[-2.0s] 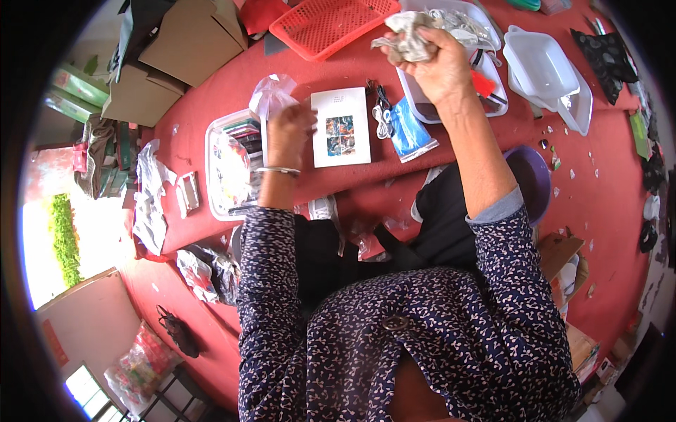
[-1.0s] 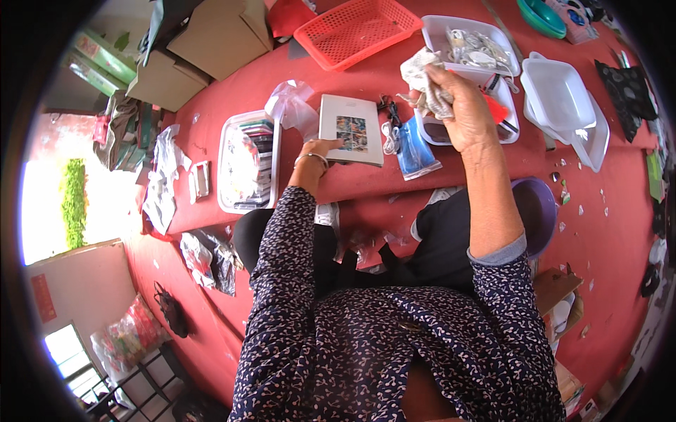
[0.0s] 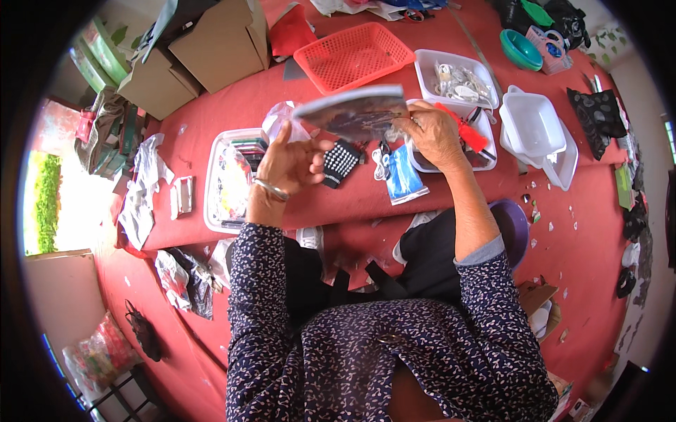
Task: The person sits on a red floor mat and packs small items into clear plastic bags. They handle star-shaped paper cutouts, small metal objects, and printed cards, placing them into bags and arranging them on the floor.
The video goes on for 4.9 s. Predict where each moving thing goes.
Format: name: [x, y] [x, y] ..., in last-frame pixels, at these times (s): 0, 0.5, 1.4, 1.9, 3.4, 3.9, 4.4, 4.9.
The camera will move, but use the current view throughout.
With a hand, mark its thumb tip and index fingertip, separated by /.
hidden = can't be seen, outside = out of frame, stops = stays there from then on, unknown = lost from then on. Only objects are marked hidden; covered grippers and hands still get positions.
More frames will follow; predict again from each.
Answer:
booklet with illustrated cover and white back: [354, 112] [364, 131] [368, 159] [370, 196] [361, 131] [343, 124] [335, 137] [388, 135]
crumpled off-white wiping cloth: [395, 132] [403, 152] [347, 130] [346, 142] [413, 154] [353, 136] [385, 117] [427, 94]
left hand: [294, 125]/[325, 145] [320, 144]/[331, 132] [344, 179]/[356, 155] [352, 190]/[363, 166] [320, 137]/[324, 127] [328, 127]/[349, 124] [321, 150]/[323, 132] [363, 128]/[372, 104]
right hand: [395, 122]/[404, 120] [397, 125]/[391, 132] [372, 143]/[367, 131] [361, 137]/[359, 131] [392, 133]/[386, 130] [350, 165]/[353, 157] [368, 136]/[365, 123] [420, 104]/[425, 102]

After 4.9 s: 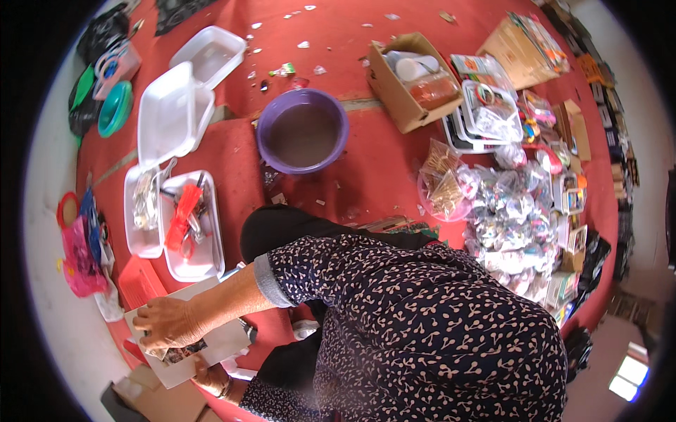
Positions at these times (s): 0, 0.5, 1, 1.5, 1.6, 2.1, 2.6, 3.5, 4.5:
booklet with illustrated cover and white back: [192, 343] [159, 174] [334, 143] [322, 144] [328, 142] [365, 102] [354, 140] [327, 128] [334, 129]
crumpled off-white wiping cloth: [154, 348] hidden hidden hidden hidden hidden hidden hidden [433, 179]
left hand: [194, 360]/[177, 343] [132, 226]/[139, 203] [304, 127]/[321, 124] [302, 130]/[321, 131] [304, 126]/[324, 127] [310, 103]/[332, 105] [321, 137]/[327, 127] [307, 126]/[314, 119] [314, 127]/[320, 120]
right hand: [162, 352]/[159, 345] [170, 253]/[162, 241] [375, 117]/[375, 110] [337, 193]/[344, 159] [336, 189]/[339, 154] [385, 141]/[383, 132] [396, 144]/[385, 151] [394, 103]/[391, 105] [424, 148]/[410, 150]

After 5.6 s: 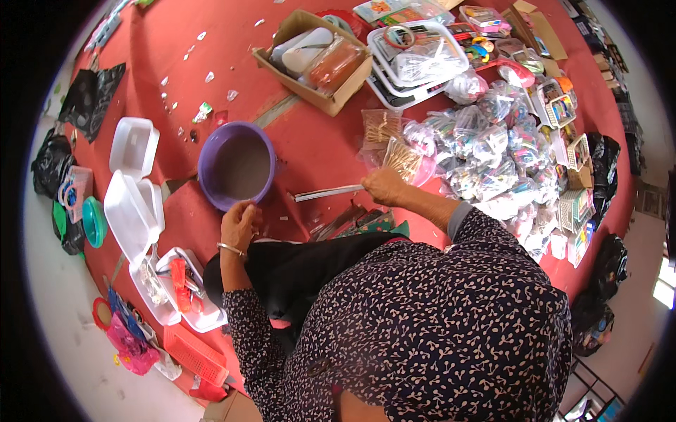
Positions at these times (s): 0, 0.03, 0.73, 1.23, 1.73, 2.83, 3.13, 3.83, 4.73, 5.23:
booklet with illustrated cover and white back: [333, 192] [335, 191] [383, 166] [382, 156] [388, 161] [340, 192] [339, 192] [338, 189] [376, 167] [353, 198]
left hand: [250, 204]/[254, 202] [254, 208]/[258, 206] [295, 336]/[293, 333] [321, 336]/[327, 322] unknown
right hand: [371, 188]/[372, 186] [375, 191]/[375, 188] [398, 179]/[398, 181] [398, 180]/[400, 180] [398, 191]/[399, 192] [370, 211]/[370, 206] [370, 210]/[369, 206] [369, 206]/[367, 202] [405, 194]/[406, 190] [371, 206]/[373, 205]

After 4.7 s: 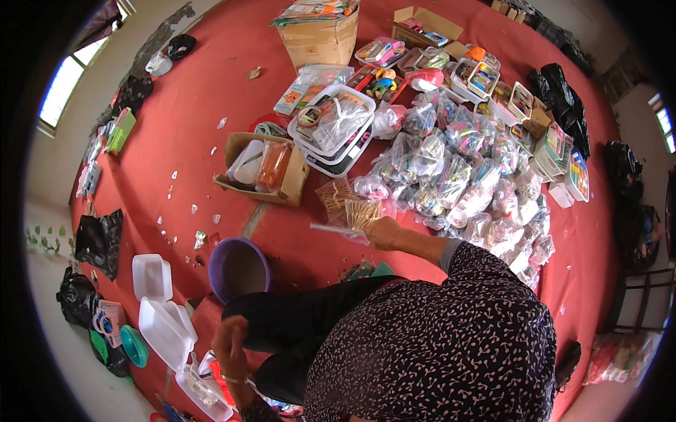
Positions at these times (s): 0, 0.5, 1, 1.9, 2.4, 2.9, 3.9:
booklet with illustrated cover and white back: [340, 231] [339, 264] [388, 249] [387, 248] [397, 248] stops
left hand: [237, 327]/[241, 320] [258, 287]/[252, 284] [251, 296]/[244, 302] [254, 298]/[244, 303] [256, 295]/[247, 299] [255, 304]/[248, 302] [244, 310]/[239, 310]
right hand: [374, 240]/[374, 236] [357, 264]/[359, 262] [402, 260]/[401, 257] [405, 263]/[402, 261] [420, 256]/[419, 254] stops

